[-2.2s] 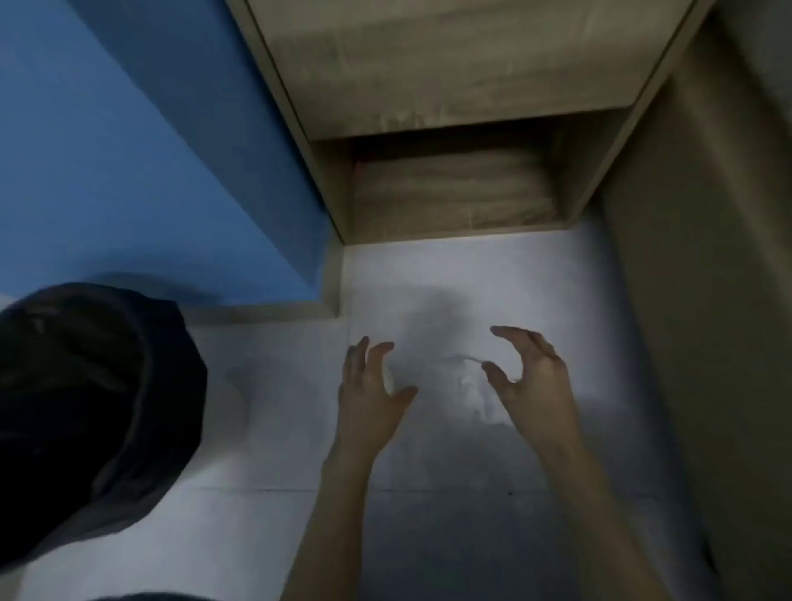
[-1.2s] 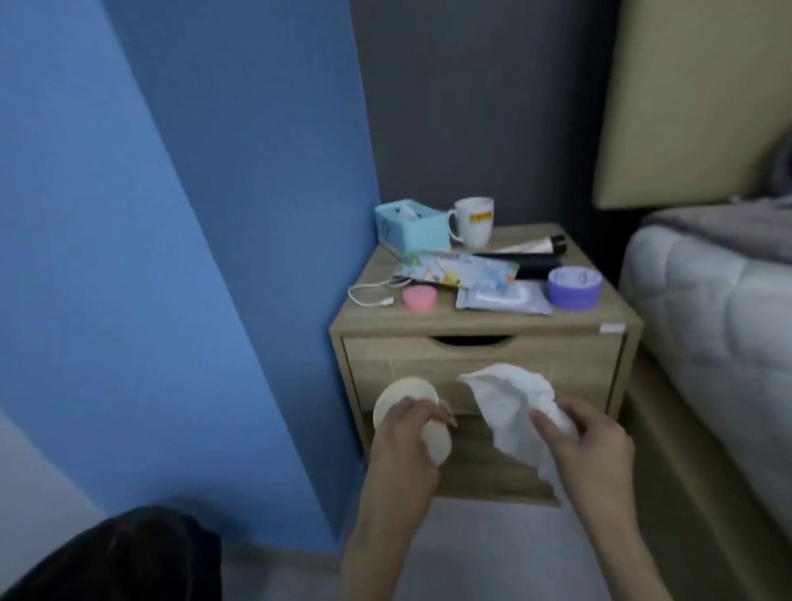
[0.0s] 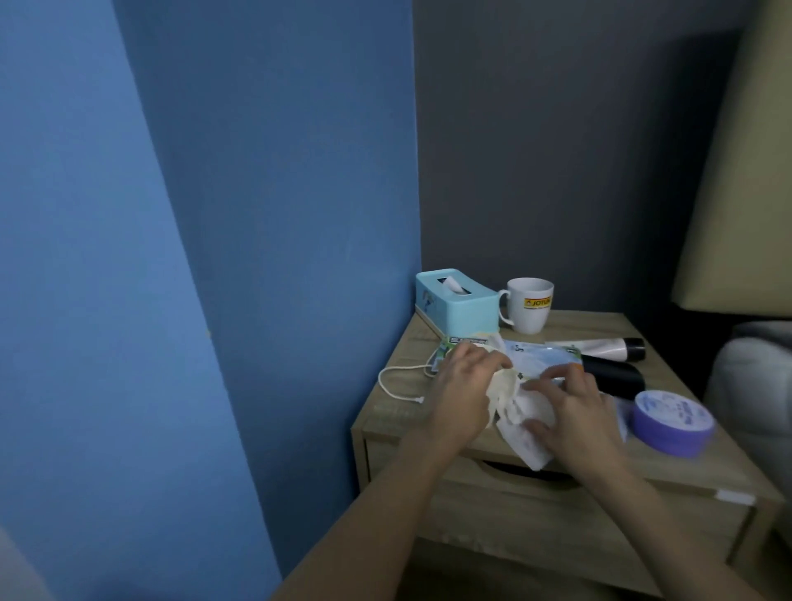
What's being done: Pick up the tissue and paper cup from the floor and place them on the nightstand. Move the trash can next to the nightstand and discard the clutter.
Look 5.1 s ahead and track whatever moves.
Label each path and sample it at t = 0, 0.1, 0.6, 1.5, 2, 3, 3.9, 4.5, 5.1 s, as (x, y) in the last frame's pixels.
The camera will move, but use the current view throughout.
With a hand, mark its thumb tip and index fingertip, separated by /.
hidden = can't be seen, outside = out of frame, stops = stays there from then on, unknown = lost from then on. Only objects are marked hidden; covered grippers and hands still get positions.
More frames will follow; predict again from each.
white paper cup: (495, 387) (494, 385) (478, 388) stops
crumpled white tissue: (530, 419) (534, 416) (534, 398) (557, 335) stops
left hand: (475, 397)/(506, 361) (483, 405)/(503, 361) (480, 419)/(494, 357) (500, 442)/(520, 405) outside (499, 400)/(446, 355) outside outside outside
right hand: (533, 435)/(530, 401) (541, 444)/(545, 410) (538, 468)/(533, 447) (603, 405)/(591, 356) outside (532, 424)/(488, 353) outside outside outside

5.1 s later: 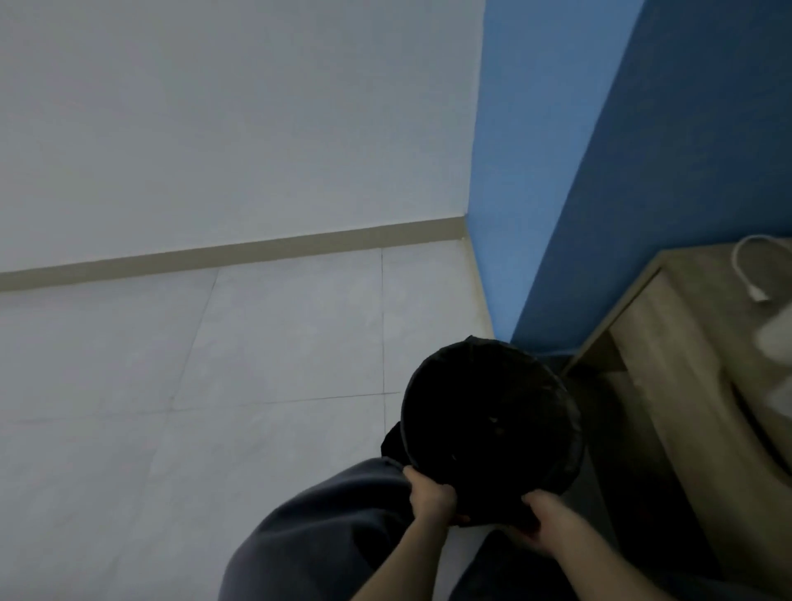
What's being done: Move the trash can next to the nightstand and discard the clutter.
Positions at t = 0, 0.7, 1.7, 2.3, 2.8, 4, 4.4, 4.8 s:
white paper cup: (777, 337) (777, 337) (561, 310) (451, 419) hidden hidden hidden hidden
crumpled white tissue: (782, 397) (782, 397) (603, 396) (518, 443) (501, 440) stops
scissors package: outside outside outside outside outside outside outside (521, 413)
left hand: (450, 485)/(415, 466) (642, 372)/(633, 299) (614, 330)/(572, 315) (474, 428)/(459, 426) (544, 369)/(540, 358) outside (660, 388)/(660, 345) (435, 440)/(425, 398)
right hand: (525, 497)/(521, 501) (751, 398)/(774, 354) (649, 341)/(636, 330) (507, 414)/(498, 404) (575, 371)/(565, 352) outside (772, 422)/outside (518, 456)/(548, 426)

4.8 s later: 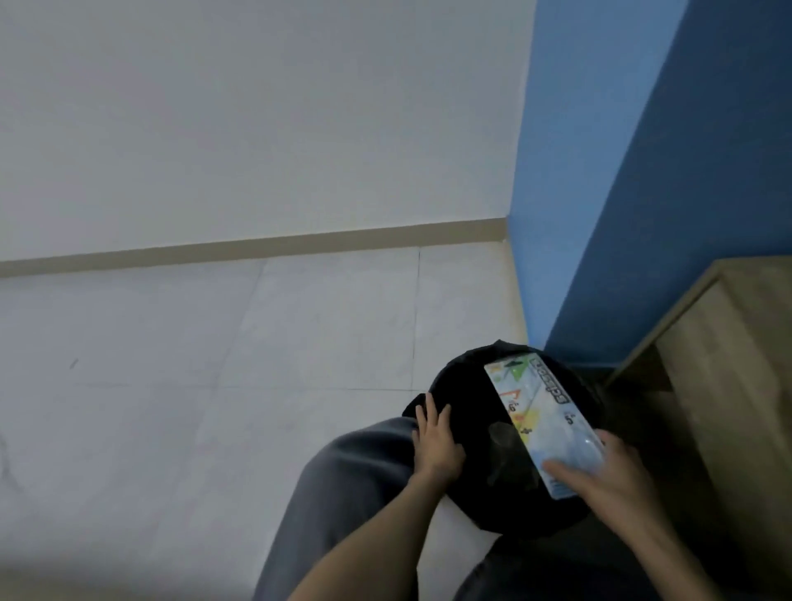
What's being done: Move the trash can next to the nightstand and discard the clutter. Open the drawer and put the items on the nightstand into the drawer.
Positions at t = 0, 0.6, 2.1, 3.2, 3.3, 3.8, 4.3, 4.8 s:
trash can with black liner: (514, 436) (514, 436) (477, 274) (466, 248) stops
scissors package: (544, 421) (467, 247) stops
wooden nightstand drawer: (736, 409) (736, 409) (736, 409) (736, 409) (736, 409) (781, 480) (763, 476) (766, 507)
left hand: (455, 440)/(448, 397) (448, 442)/(445, 400) (430, 274)/(452, 276) (615, 332)/(615, 322) (698, 368)/(700, 356) outside/(787, 412) (790, 414)/(751, 393) outside/(742, 401)
right hand: (538, 465)/(575, 438) (546, 473)/(586, 442) (540, 273)/(511, 272) (732, 334)/(736, 312) outside outside outside outside

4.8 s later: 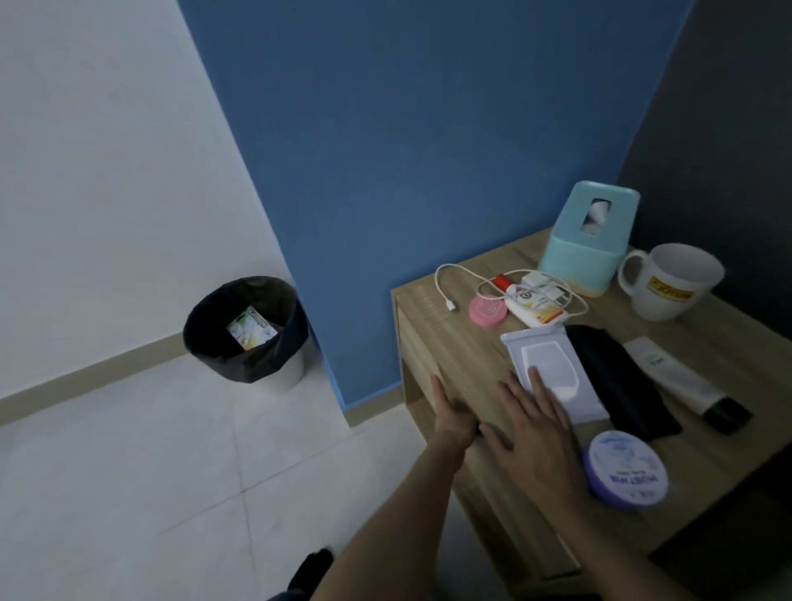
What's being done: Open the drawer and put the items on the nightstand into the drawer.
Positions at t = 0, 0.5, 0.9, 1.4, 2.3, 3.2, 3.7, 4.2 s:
wooden nightstand drawer: (470, 446) (411, 473) (353, 491) (345, 475) stops
round purple jar: (625, 470) (625, 470) (625, 470) (625, 470) (586, 445) (391, 407) (373, 412) (358, 416)
long black pouch: (621, 382) (621, 382) (621, 382) (621, 382) (619, 376) (401, 388) (397, 403) (384, 399)
left hand: (485, 416)/(431, 381) (408, 452)/(367, 406) (356, 479)/(318, 427) (357, 427)/(331, 389) (536, 435)/(512, 428) (402, 421)/(377, 396) unknown
right hand: (484, 426)/(499, 392) (484, 427)/(498, 386) (487, 431)/(507, 401) (525, 415)/(539, 378) (600, 418)/(648, 399) (414, 438)/(439, 397) (410, 434)/(431, 406) (498, 376)/(508, 346)

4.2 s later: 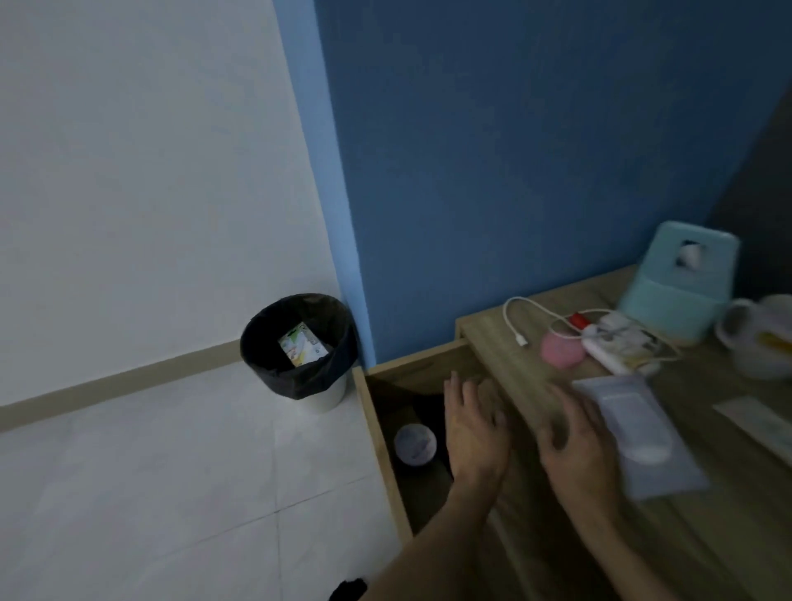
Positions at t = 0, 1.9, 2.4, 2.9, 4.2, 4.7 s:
lavender wet wipes pack: (640, 434) hidden hidden (488, 500) stops
white tube with black cap: (757, 425) (488, 494) (481, 489) (518, 476) stops
small round pink container: (563, 348) (563, 348) (563, 348) (563, 348) (590, 397) (587, 387)
white USB cable: (567, 322) (567, 322) (567, 322) (567, 322) (670, 380) (607, 373)
right hand: (586, 422)/(599, 389) (490, 531)/(510, 519) (477, 521)/(492, 503) (604, 427)/(619, 389) (711, 431)/(700, 388) (630, 366)/(629, 358)

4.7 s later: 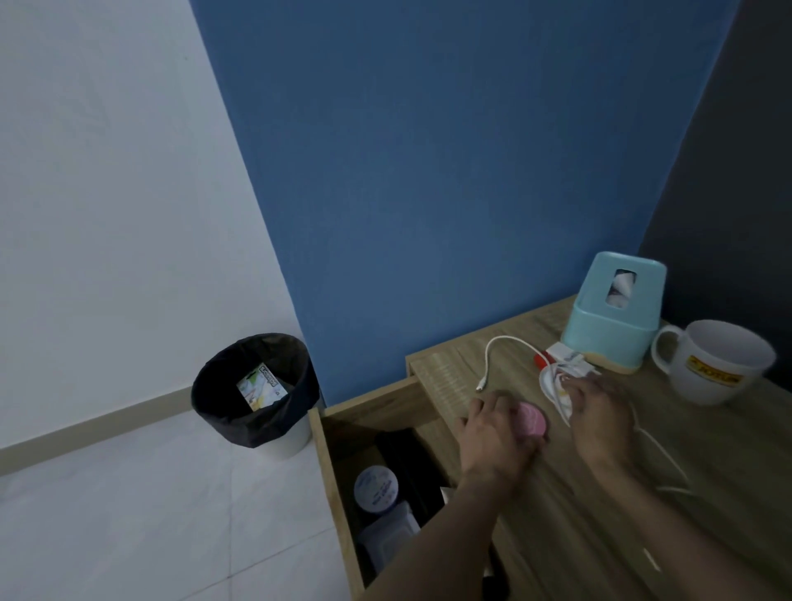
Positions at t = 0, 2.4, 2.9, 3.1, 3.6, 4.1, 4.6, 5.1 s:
small round pink container: (527, 421) outside stops
white bottle with red cap: (561, 388) outside stops
white charger plug: (569, 358) (569, 358) (569, 358) (569, 358) (562, 367) (427, 383) (427, 529) (438, 531)
left hand: (540, 435)/(515, 404) (411, 555)/(397, 510) (389, 507)/(376, 466) (403, 527)/(379, 478) (387, 529)/(380, 472) (373, 549)/(346, 463) (356, 535)/(319, 479) (354, 515)/(306, 466)
right hand: (568, 396)/(568, 388) (455, 578)/(449, 548) (558, 405)/(559, 380) (571, 393)/(573, 368) (561, 385)/(574, 372) (400, 410)/(416, 391) (417, 542)/(421, 533) (413, 545)/(416, 504)

